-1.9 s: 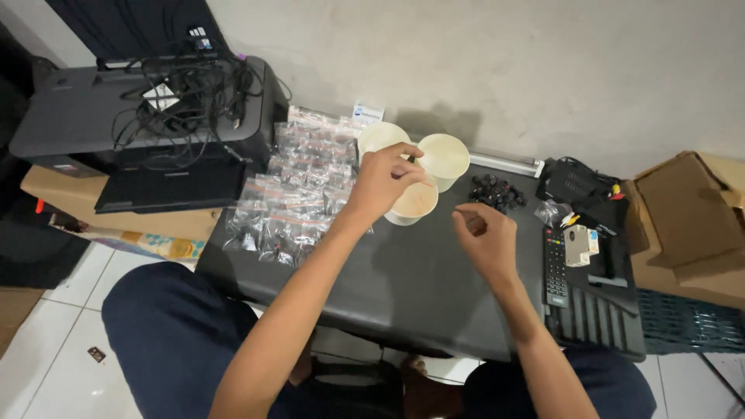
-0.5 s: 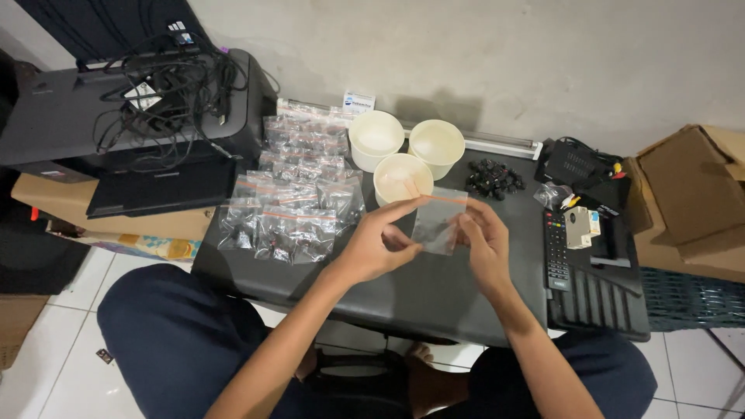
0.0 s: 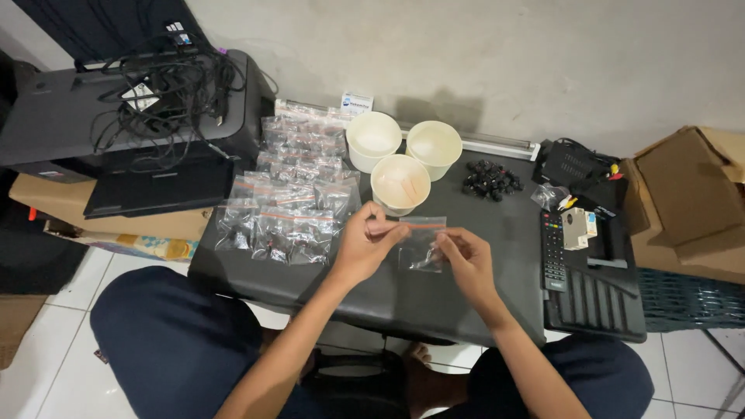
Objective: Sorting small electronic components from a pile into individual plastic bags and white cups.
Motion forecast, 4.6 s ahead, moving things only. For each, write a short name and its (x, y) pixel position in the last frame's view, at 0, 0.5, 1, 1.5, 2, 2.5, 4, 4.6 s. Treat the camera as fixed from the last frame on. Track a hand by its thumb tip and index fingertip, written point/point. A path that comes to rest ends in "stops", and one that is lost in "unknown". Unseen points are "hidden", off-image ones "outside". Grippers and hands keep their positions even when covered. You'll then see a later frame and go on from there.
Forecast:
left hand: (408, 228)/(390, 229) (419, 244)/(380, 236) (420, 258)/(394, 250) (434, 276)/(415, 214) (435, 266)/(430, 232) (437, 262)/(427, 232) (431, 250)/(429, 230) (421, 230)/(439, 237)
right hand: (439, 236)/(431, 236) (436, 248)/(435, 230) (423, 259)/(418, 252) (424, 266)/(416, 256) (424, 266)/(418, 256) (425, 258)/(416, 252) (437, 237)/(438, 245) (417, 241)/(431, 250)

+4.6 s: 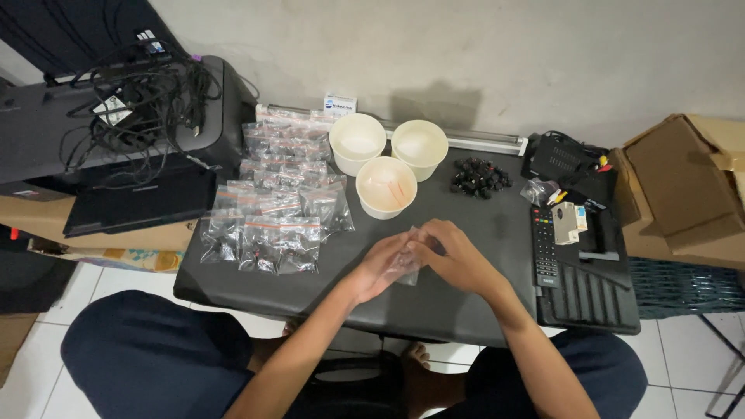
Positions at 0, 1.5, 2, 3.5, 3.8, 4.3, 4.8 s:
small black electronic component: hidden hidden hidden (460, 175) (454, 182) (438, 228) (428, 252)
left hand: (409, 232)/(428, 238) (385, 219)/(418, 225) stops
right hand: (405, 244)/(419, 252) (478, 183)/(479, 180) (450, 200)/(451, 204) (459, 174)/(463, 170) (453, 183)/(452, 178) (435, 232)/(437, 226) (427, 258)/(428, 249)

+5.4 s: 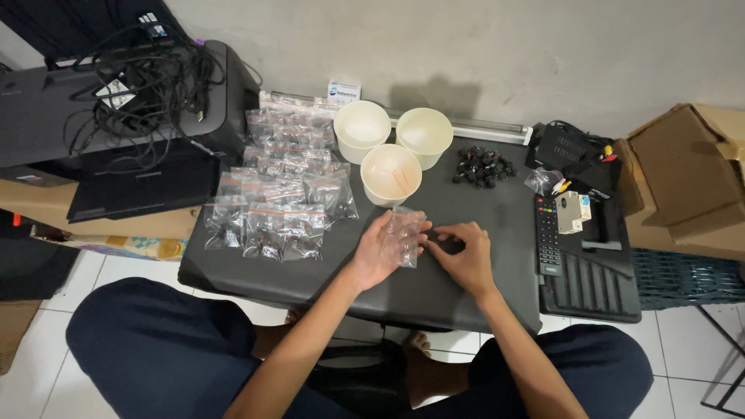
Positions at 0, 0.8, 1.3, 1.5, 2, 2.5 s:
small black electronic component: (440, 237) (442, 239) (442, 239) (443, 239) (443, 238) (432, 216)
right hand: (425, 243)/(434, 233) (425, 241)/(435, 233) (424, 241)/(434, 235) (423, 240)/(433, 234) (423, 239)/(431, 230) (432, 214)/(428, 218)

